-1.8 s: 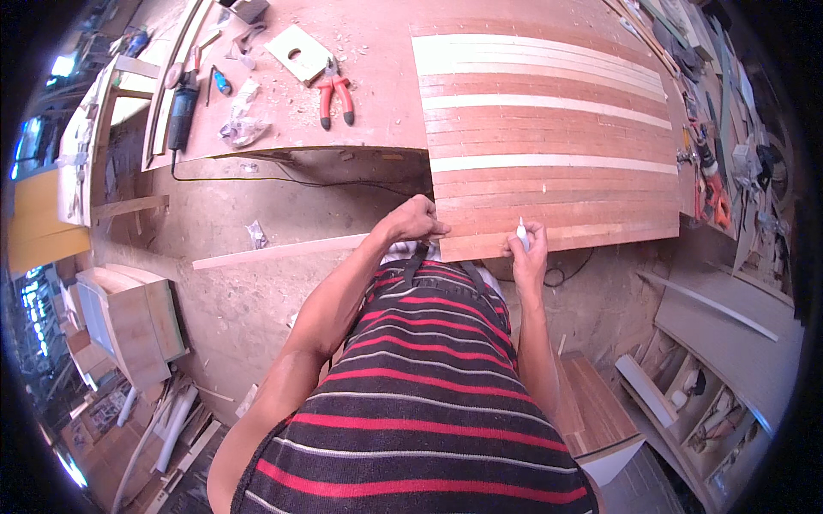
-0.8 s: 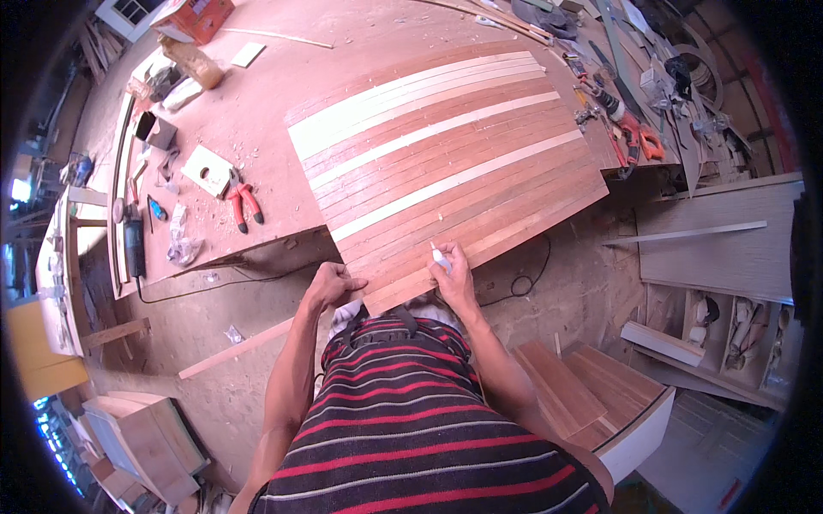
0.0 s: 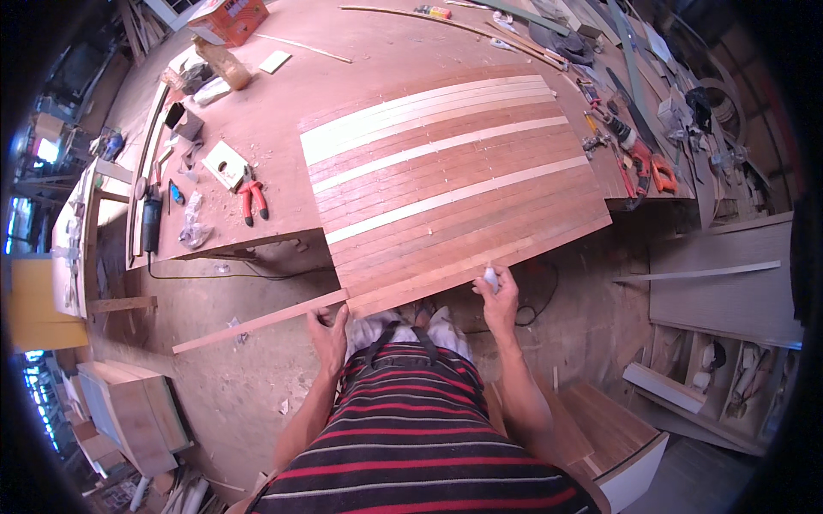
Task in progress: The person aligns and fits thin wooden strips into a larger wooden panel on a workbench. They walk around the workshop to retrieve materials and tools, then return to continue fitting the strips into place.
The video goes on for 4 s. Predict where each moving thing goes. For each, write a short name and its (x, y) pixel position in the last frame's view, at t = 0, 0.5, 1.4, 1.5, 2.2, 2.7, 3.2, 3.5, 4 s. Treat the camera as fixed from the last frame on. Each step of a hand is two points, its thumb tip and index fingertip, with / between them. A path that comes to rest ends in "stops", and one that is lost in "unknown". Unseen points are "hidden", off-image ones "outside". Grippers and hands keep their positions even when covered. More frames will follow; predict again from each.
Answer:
small white glue bottle: (491, 276) (478, 293) (450, 275) (448, 277) (467, 150) (471, 132) stops
left hand: (344, 306)/(331, 306) (362, 293)/(367, 293) (344, 265)/(349, 266) (345, 266)/(349, 268) (343, 262)/(346, 263) (336, 266)/(342, 268) stops
right hand: (478, 279)/(484, 268) (489, 287)/(491, 280) (478, 258)/(477, 255) (477, 260)/(476, 258) (476, 152)/(484, 149) (478, 138)/(486, 136) stops

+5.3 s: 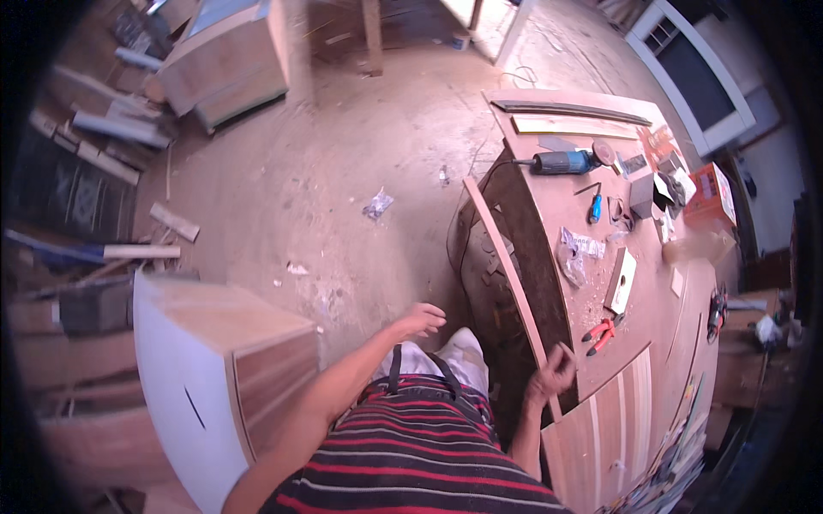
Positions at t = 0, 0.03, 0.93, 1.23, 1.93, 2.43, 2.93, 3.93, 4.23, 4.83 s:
left hand: (443, 319)/(443, 315) (434, 308)/(434, 304) (274, 226)/(274, 233) (312, 120)/(311, 126) (446, 41)/(450, 43) (520, 39)/(517, 42) (561, 34)/(557, 36) (556, 12)/(554, 15) outside/(576, 1) outside
right hand: (559, 348)/(561, 347) (545, 332)/(546, 330) (400, 49)/(404, 51) (438, 126)/(443, 134) (479, 122)/(477, 126) (564, 71)/(564, 74) (573, 80)/(572, 82) (620, 37)/(619, 38) (613, 42)/(614, 45) (607, 19)/(608, 21)

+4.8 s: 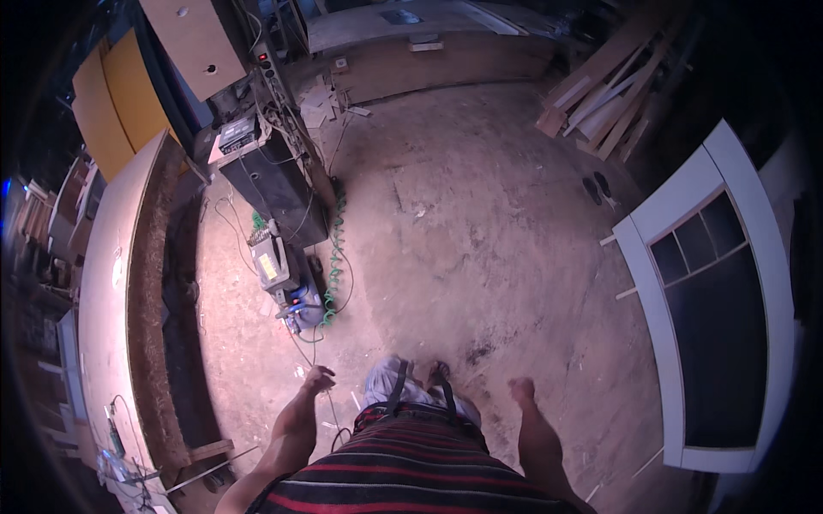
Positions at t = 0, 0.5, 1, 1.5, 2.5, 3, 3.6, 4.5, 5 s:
left hand: (335, 384)/(335, 376) (356, 293)/(352, 289) (367, 143)/(365, 147) (331, 160)/(334, 164) (426, 84)/(415, 95) (446, 94)/(444, 103) (441, 91)/(440, 98) (458, 92)/(457, 100) (469, 132)/(471, 142)
right hand: (509, 381)/(510, 386) (501, 287)/(499, 286) (455, 219)/(455, 223) (414, 79)/(416, 82) (406, 68)/(408, 68) (422, 87)/(422, 87) (414, 98)/(416, 98) (403, 87)/(405, 87) (398, 93)/(401, 93)

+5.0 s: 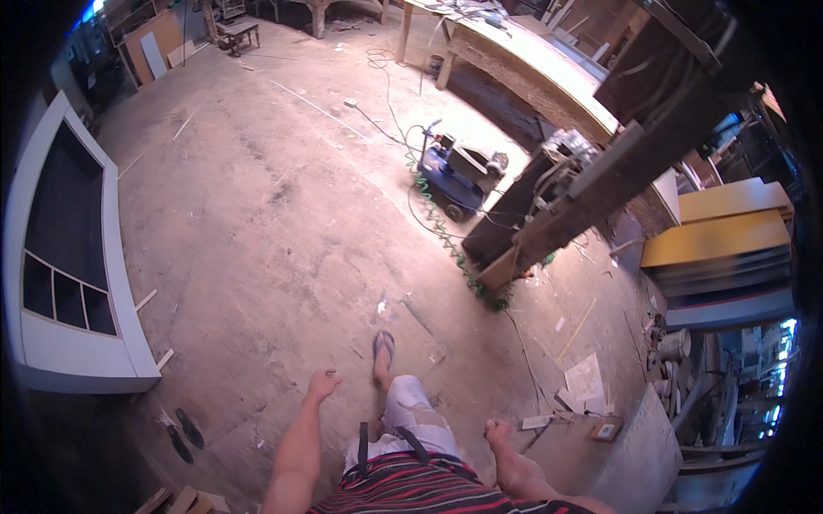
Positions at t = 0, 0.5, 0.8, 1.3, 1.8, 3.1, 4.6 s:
left hand: (342, 378)/(335, 371) (246, 327)/(247, 331) (239, 268)/(241, 274) (268, 114)/(267, 119) (245, 103)/(243, 110) (309, 28)/(306, 32) (404, 3)/(403, 5)
right hand: (489, 421)/(485, 424) (419, 253)/(422, 257) (379, 160)/(379, 167) (352, 170)/(354, 177) (355, 65)/(355, 70) (381, 11)/(381, 14) (434, 9)/(433, 9)

